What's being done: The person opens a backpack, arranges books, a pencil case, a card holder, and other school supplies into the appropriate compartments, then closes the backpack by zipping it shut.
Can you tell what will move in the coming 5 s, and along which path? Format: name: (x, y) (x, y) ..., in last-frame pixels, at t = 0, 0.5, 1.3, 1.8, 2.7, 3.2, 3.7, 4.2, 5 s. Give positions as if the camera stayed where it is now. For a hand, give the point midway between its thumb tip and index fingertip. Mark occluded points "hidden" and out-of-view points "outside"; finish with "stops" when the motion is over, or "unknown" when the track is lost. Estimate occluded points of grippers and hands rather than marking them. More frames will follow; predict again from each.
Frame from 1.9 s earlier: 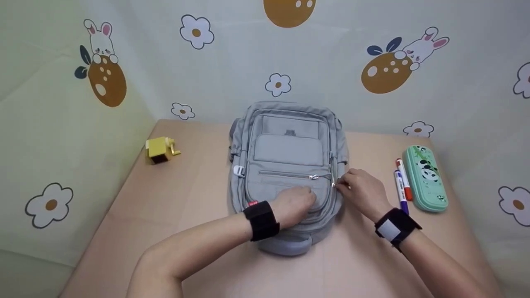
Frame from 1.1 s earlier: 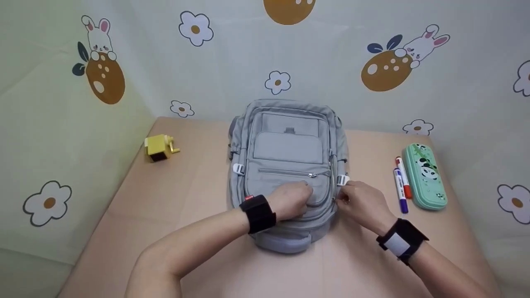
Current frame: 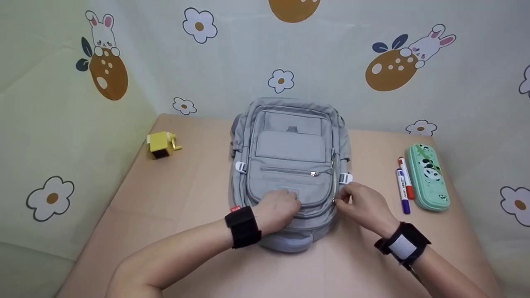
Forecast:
left hand: (287, 213) (283, 212) (278, 215) (248, 205) (248, 203) (248, 204) (249, 204) (261, 212) (269, 221)
right hand: (336, 205) (333, 215) (309, 221) (311, 219) (281, 224) (310, 210) (322, 213) stops

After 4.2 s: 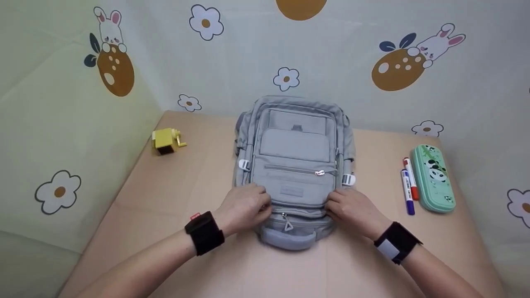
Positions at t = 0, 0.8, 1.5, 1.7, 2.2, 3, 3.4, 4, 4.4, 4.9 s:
left hand: (265, 210) (273, 219) (240, 204) (240, 206) (239, 209) (243, 197) (239, 177) (240, 171) (239, 170) (242, 163)
right hand: (323, 212) (323, 211) (325, 210) (325, 212) (295, 213) (280, 209) (282, 210) (279, 210) (257, 207) (261, 201)

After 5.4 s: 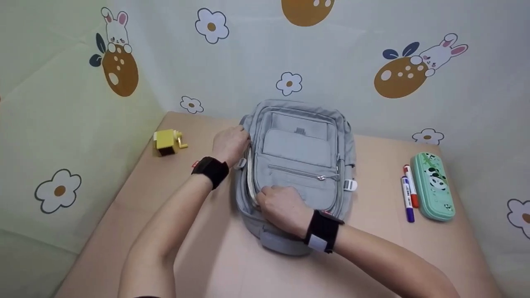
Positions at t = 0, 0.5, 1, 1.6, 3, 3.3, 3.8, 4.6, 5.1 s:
left hand: (244, 143) (243, 147) (243, 150) (252, 157) (264, 136) (259, 138) (265, 139) (258, 139) (258, 140)
right hand: (261, 204) (282, 208) (314, 205) (323, 166) (334, 149) (334, 145) (331, 140) (376, 160) (422, 175)

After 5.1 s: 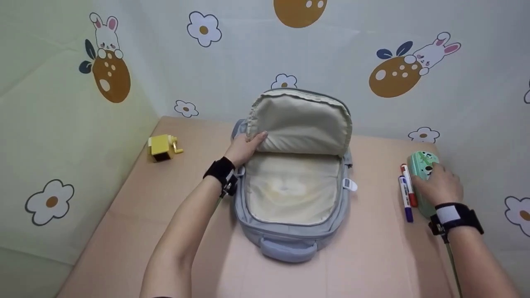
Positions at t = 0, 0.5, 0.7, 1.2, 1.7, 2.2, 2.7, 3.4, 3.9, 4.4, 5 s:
mint green panda pencil case: (431, 185) (430, 185) (430, 184) (423, 159) (319, 176) (310, 179) (318, 173) (315, 175) (313, 164) stops
right hand: (420, 174) (424, 186) (425, 184) (420, 157) (324, 185) (302, 178) (309, 170) (308, 194) (308, 173) (350, 139) (334, 143)

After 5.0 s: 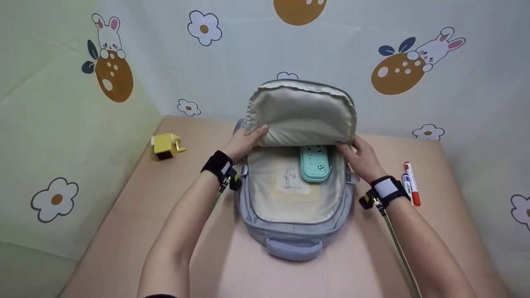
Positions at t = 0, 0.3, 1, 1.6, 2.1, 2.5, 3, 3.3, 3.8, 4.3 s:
yellow hand-crank pencil sharpener: (165, 146) (165, 146) (165, 146) (165, 146) (165, 146) (165, 144) (168, 143) (186, 144) (222, 158) (280, 169)
left hand: (259, 137) (261, 136) (262, 135) (224, 139) (183, 133) (162, 140) (163, 147) (178, 144) (218, 156) (279, 168)

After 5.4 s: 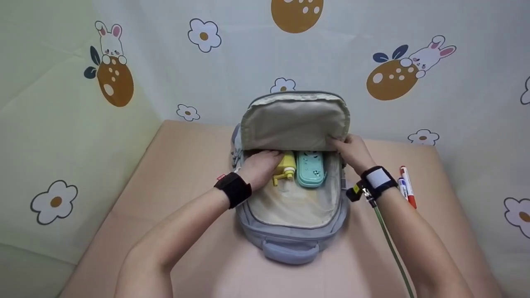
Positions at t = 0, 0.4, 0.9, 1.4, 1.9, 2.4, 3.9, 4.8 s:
left hand: (278, 162) (271, 166) (255, 171) (243, 155) (247, 172) (249, 180) unknown
right hand: (328, 145) (326, 143) (325, 145) (326, 150) (332, 164) (337, 171) (341, 168) (339, 167)

